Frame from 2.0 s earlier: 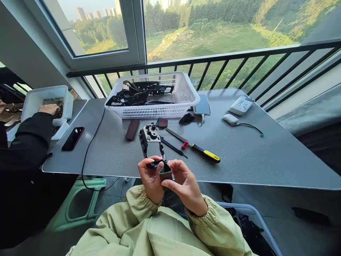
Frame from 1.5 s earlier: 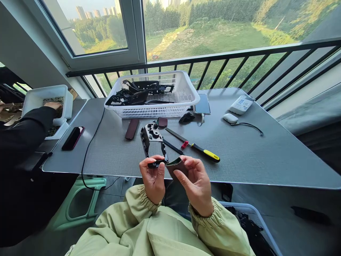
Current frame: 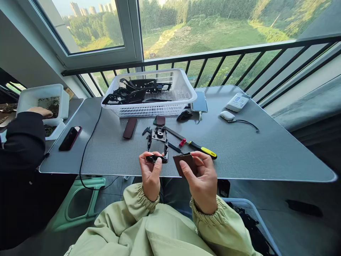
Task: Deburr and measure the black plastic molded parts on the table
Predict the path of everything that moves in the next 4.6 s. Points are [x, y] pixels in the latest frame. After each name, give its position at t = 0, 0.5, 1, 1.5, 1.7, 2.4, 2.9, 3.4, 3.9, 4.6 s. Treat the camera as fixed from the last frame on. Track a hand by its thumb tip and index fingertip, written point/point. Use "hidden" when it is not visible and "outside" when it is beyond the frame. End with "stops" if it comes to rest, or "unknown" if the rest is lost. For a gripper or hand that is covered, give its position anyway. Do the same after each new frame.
black plastic molded frame: [158, 144] [163, 143] [165, 142] [165, 143] [167, 143] [176, 145] [188, 146] [183, 149] [174, 148] [173, 149]
folded brown sandpaper piece: [184, 164] [176, 168] [176, 169] [176, 170] [176, 170] [187, 164] [191, 161] [182, 164] [174, 169] [178, 168]
left hand: [159, 159]/[152, 156] [159, 158]/[150, 158] [159, 158]/[149, 157] [159, 158]/[150, 157] [159, 158]/[150, 156] [160, 156]/[155, 154] [169, 162]/[164, 157] [170, 161]/[159, 161] [157, 160]/[154, 162] [157, 164]/[156, 165]
right hand: [180, 161]/[189, 156] [171, 163]/[179, 156] [171, 164]/[181, 158] [171, 164]/[180, 158] [170, 165]/[180, 159] [184, 158]/[191, 152] [186, 156]/[197, 151] [177, 160]/[187, 154] [170, 165]/[176, 157] [172, 166]/[178, 159]

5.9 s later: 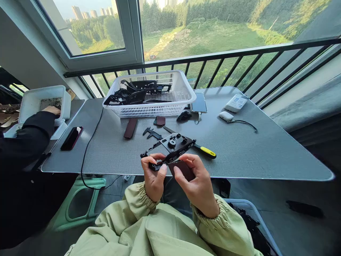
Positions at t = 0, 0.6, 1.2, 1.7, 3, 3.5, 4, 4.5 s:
black plastic molded frame: [169, 149] [175, 151] [171, 151] [164, 153] [166, 153] [152, 159] [149, 163] [147, 160]
folded brown sandpaper piece: [182, 170] [193, 166] [188, 166] [180, 168] [198, 163] [183, 168] [181, 170] [184, 169]
left hand: [163, 165]/[155, 164] [159, 162]/[144, 148] [168, 163]/[166, 156] [163, 164]/[164, 161] [157, 163]/[157, 151] [167, 162]/[167, 154] [167, 168]/[164, 162] [164, 164]/[164, 160]
right hand: [174, 166]/[179, 159] [188, 159]/[197, 155] [182, 161]/[191, 156] [173, 165]/[178, 158] [196, 154]/[204, 152] [178, 162]/[185, 157] [174, 167]/[179, 160] [177, 165]/[183, 159]

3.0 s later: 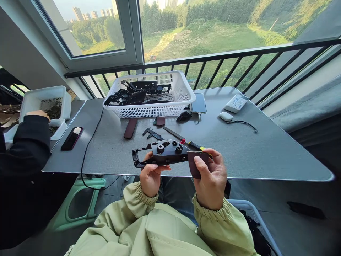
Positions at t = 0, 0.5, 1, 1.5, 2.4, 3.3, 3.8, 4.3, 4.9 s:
black plastic molded frame: [165, 153] [151, 159] [148, 164] [147, 160] [144, 151] [142, 158] [141, 158] [144, 152] [141, 154]
folded brown sandpaper piece: [198, 164] [182, 168] [181, 170] [184, 169] [182, 167] [183, 169] [187, 167] stops
left hand: [157, 163]/[157, 151] [167, 162]/[167, 154] [167, 168]/[164, 162] [164, 164]/[163, 160] [167, 159]/[166, 158] [167, 163]/[167, 158] [167, 164]/[168, 158] [163, 160]/[161, 152] [170, 163]/[166, 158]
right hand: [195, 155]/[203, 152] [178, 162]/[185, 157] [174, 167]/[179, 161] [177, 165]/[182, 160] [175, 162]/[181, 157] [176, 163]/[181, 159] [180, 162]/[184, 157] [181, 161]/[185, 157] [179, 163]/[183, 159]

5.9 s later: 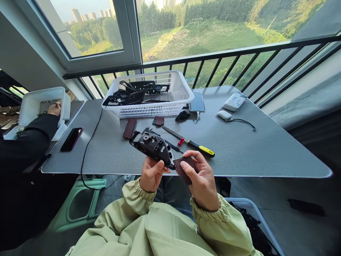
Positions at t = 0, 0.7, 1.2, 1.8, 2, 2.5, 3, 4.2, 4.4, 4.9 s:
black plastic molded frame: [152, 147] [155, 148] [158, 149] [167, 153] [165, 152] [158, 150] [158, 149] [166, 152] stops
folded brown sandpaper piece: [185, 169] [186, 165] [189, 163] [189, 164] [184, 165] [182, 167] [174, 172] [185, 166] stops
left hand: [163, 160]/[161, 153] [164, 161]/[162, 153] [165, 164]/[165, 156] [164, 171]/[169, 155] [163, 159]/[165, 149] [155, 152]/[153, 147] [156, 154]/[155, 147] [165, 167]/[164, 147] [166, 167]/[166, 149] [168, 166]/[166, 151]
right hand: [180, 161]/[182, 157] [181, 158]/[184, 155] [183, 155]/[186, 153] [186, 155]/[189, 151] [181, 157]/[184, 153] [175, 162]/[179, 158] [169, 167]/[170, 163] [182, 157]/[185, 154] stops

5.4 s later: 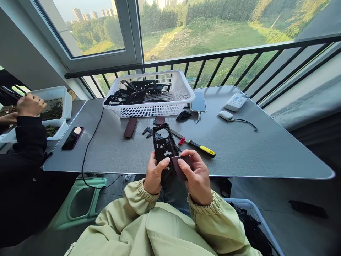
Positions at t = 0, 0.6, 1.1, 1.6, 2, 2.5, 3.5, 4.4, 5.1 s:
black plastic molded frame: [165, 150] [160, 148] [159, 148] [150, 149] [146, 140] [146, 136] [153, 134] [165, 139] [160, 147]
folded brown sandpaper piece: [182, 166] [184, 166] [183, 167] [198, 135] [185, 125] stops
black wiping cloth: [183, 116] [183, 116] [183, 116] [183, 116] [183, 116] [183, 116] [174, 120] [169, 118] [163, 121]
left hand: [170, 157]/[164, 151] [160, 153]/[158, 151] [168, 157]/[157, 149] [150, 147]/[145, 144] [144, 137]/[142, 136] [144, 132]/[143, 133] [148, 129]/[149, 129] [149, 123]/[154, 128] [153, 127]/[162, 130]
right hand: [179, 158]/[180, 156] [175, 163]/[178, 160] [175, 161]/[178, 158] [189, 130]/[195, 126] [178, 130]/[177, 125] [164, 146]/[160, 140] [174, 119]/[175, 118] [171, 130]/[169, 132] [173, 123]/[159, 118]

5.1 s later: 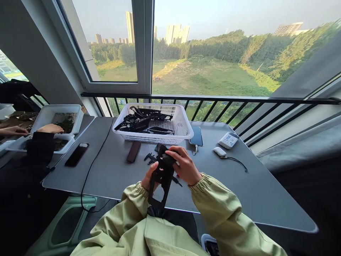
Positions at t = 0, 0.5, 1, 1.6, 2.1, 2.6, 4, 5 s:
black plastic molded frame: [161, 179] [160, 171] [161, 175] [160, 172] [162, 175] [168, 180] [161, 168] [157, 167]
black wiping cloth: [168, 161] [172, 168] [167, 161] [159, 172] [159, 172] [164, 156] [172, 171] [168, 182]
left hand: [157, 159]/[164, 161] [153, 154]/[162, 156] [153, 154]/[163, 157] [152, 154]/[159, 160] [157, 157]/[160, 159] [158, 156]/[164, 158] [151, 149]/[165, 155] [147, 150]/[159, 154]
right hand: [175, 159]/[163, 153] [174, 168]/[163, 161] [171, 165]/[164, 156] [164, 175]/[155, 172] [164, 172]/[159, 171] [167, 157]/[158, 152] [173, 174]/[160, 168] [169, 180]/[160, 177]

